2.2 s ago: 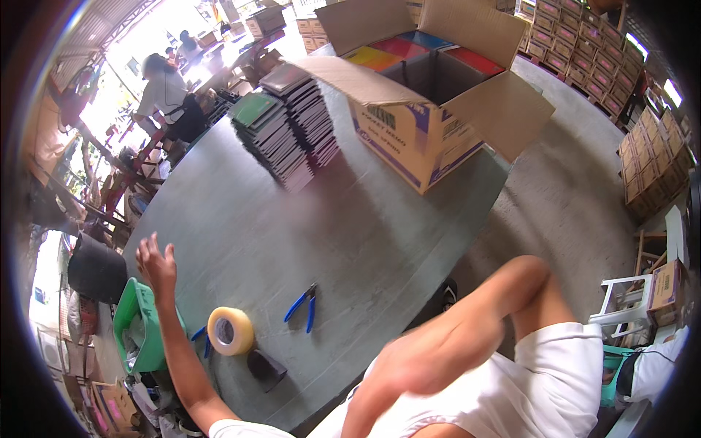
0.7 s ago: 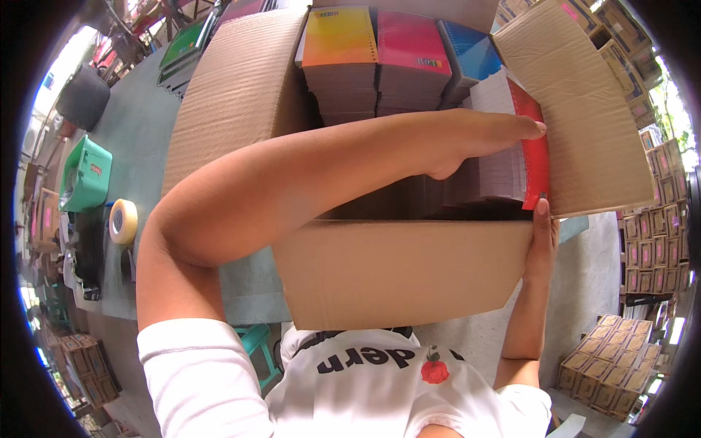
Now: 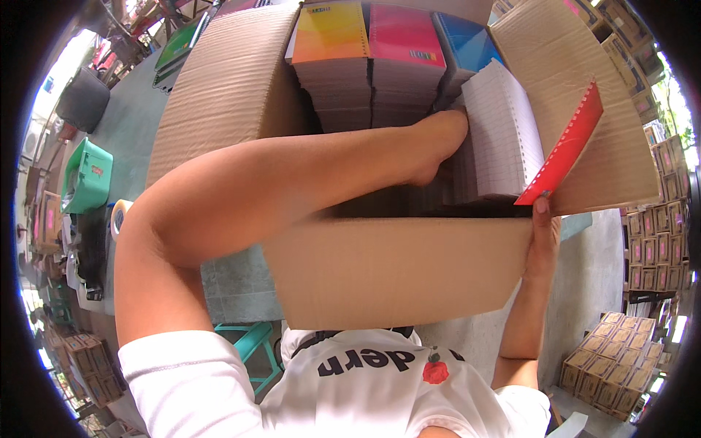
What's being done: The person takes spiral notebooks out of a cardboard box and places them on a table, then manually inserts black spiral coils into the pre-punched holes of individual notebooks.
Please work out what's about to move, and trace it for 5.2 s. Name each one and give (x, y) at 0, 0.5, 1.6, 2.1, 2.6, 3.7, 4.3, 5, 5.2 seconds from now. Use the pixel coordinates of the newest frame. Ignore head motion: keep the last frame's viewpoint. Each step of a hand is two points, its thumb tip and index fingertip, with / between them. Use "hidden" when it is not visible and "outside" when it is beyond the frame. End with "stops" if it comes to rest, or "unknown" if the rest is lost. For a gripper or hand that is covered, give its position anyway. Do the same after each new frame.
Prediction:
stack of red-covered notebooks: (506, 142) (503, 139) (485, 135) (483, 137) (488, 139) (503, 114) (492, 108) stops
left hand: (467, 106)/(461, 129) (464, 127)/(463, 131) (467, 121)/(475, 131) (461, 148)/(461, 144) (442, 143)/(451, 145) (404, 142)/(406, 138) (441, 139)/(451, 150) (445, 144)/(455, 147) (431, 164)/(439, 167)
right hand: (540, 199)/(528, 182) (538, 191)/(593, 174) (516, 185)/(503, 134) (514, 188)/(500, 139) (510, 190)/(496, 148) (500, 193)/(494, 178) (489, 180)/(477, 162) (482, 183)/(487, 173) (488, 187)/(484, 169)

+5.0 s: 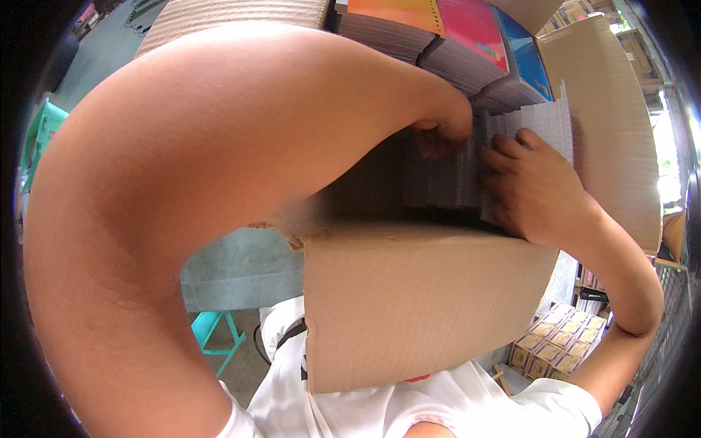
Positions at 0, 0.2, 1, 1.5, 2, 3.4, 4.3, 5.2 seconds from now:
stack of red-covered notebooks: (528, 137) (521, 136) (517, 137) (528, 125) (508, 146) hidden (45, 278) (75, 175)
roll of clear packing tape: hidden hidden hidden hidden hidden hidden (94, 205) (91, 237)
left hand: (456, 147)/(463, 150) (435, 163)/(440, 165) (452, 167)/(448, 166) (476, 165)/(472, 160) (491, 107)/(475, 136) unknown
right hand: (494, 202)/(497, 190) (496, 204)/(494, 184) (493, 200)/(491, 182) (497, 203)/(505, 194) (591, 114)/(574, 84) unknown

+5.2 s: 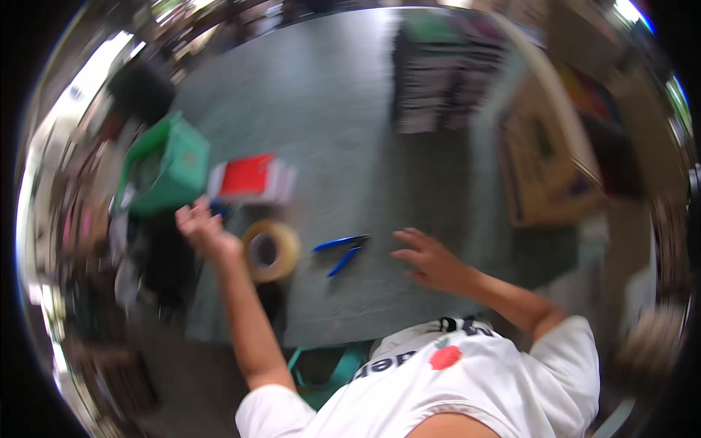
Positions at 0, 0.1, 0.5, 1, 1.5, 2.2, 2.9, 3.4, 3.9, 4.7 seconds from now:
left hand: (217, 187)/(206, 191) (208, 182)/(194, 180) (519, 101)/(523, 81) (642, 202)/(636, 193) (584, 193)/(577, 187) (563, 199)/(557, 193) (564, 198)/(559, 194) (548, 192)/(545, 188) (558, 200)/(551, 195) (596, 218)/(576, 215)
right hand: (413, 271)/(401, 252) (412, 274)/(401, 256) (554, 363)/(545, 356) (641, 334)/(636, 325) (650, 291)/(644, 278) (653, 282)/(647, 263) (632, 259)/(624, 233) (619, 250)/(607, 225) (628, 253)/(615, 225) (677, 261)/(671, 228)

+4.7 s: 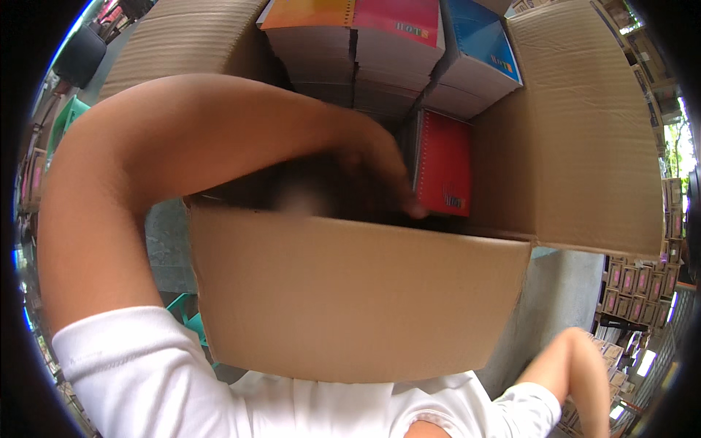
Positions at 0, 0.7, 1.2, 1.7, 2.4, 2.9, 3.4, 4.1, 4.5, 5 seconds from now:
stack of red-covered notebooks: (441, 164) (444, 157) (435, 143) (434, 155) (437, 157) (434, 153) (424, 150) (507, 115) (485, 123) (636, 215)
left hand: (409, 210)/(395, 198) (462, 188)/(432, 176) (462, 195)/(408, 158) (447, 160)/(422, 167) (452, 172)/(417, 177) (453, 171)/(415, 184) (442, 158)/(441, 169) (354, 79)/(433, 104) (410, 66)/(485, 87) (663, 248)/(630, 227)

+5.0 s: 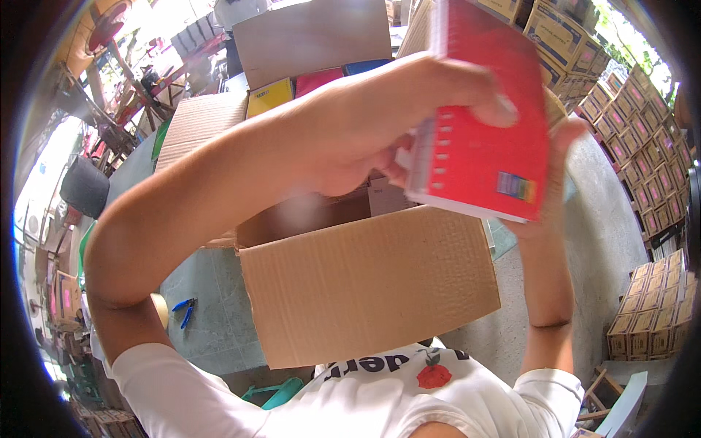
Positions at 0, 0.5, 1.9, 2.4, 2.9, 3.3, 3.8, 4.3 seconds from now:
stack of red-covered notebooks: (482, 115) (618, 237) (636, 237) (617, 277) (453, 426) (157, 287) (160, 281) (120, 284)
stack of notebooks with white top: (389, 197) (389, 197) (405, 146) (78, 262) (129, 291) (147, 297) (151, 292) (151, 292)
left hand: (499, 110)/(498, 126) (407, 180)/(386, 196) (426, 145)/(416, 143) (39, 249)/(54, 225) (122, 291)/(131, 283) (139, 293)/(152, 287) (144, 298)/(156, 296) (106, 289)/(116, 280)
right hand: (590, 126)/(489, 84) (628, 253)/(609, 213) (639, 240)/(616, 201) unknown

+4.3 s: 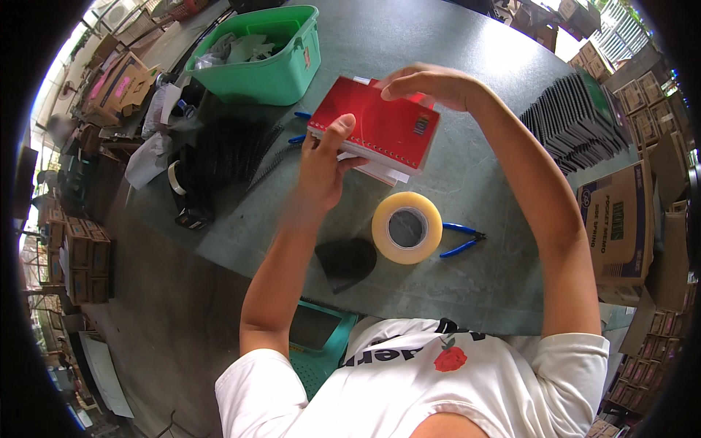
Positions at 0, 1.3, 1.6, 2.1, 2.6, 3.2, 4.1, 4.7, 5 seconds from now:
roll of clear packing tape: (406, 228) (406, 228) (406, 228) (406, 228) (406, 228) (402, 224) (330, 214) (344, 226) (343, 212)
green plastic stool: (320, 348) (303, 343) (327, 314) (308, 312) (308, 312) (308, 312) hidden hidden hidden
flat black rounded pad: (346, 263) (346, 263) (346, 263) (346, 263) (346, 263) (346, 263) (248, 225) (257, 232) (257, 232)
left hand: (343, 114)/(349, 110) (341, 351)/(332, 334) (387, 308)/(382, 292) (325, 316)/(325, 313) (286, 220)/(280, 210) (281, 228)/(279, 215) (299, 276)/(302, 268) (311, 230)/(318, 219) (322, 214)/(326, 188)
right hand: (384, 94)/(380, 95) (487, 232)/(488, 213) (488, 230)/(488, 213) (482, 228)/(483, 211) (495, 226)/(499, 212) (401, 250)/(412, 230) (338, 157)/(330, 133) (334, 107)/(326, 99) (333, 109)/(330, 99)

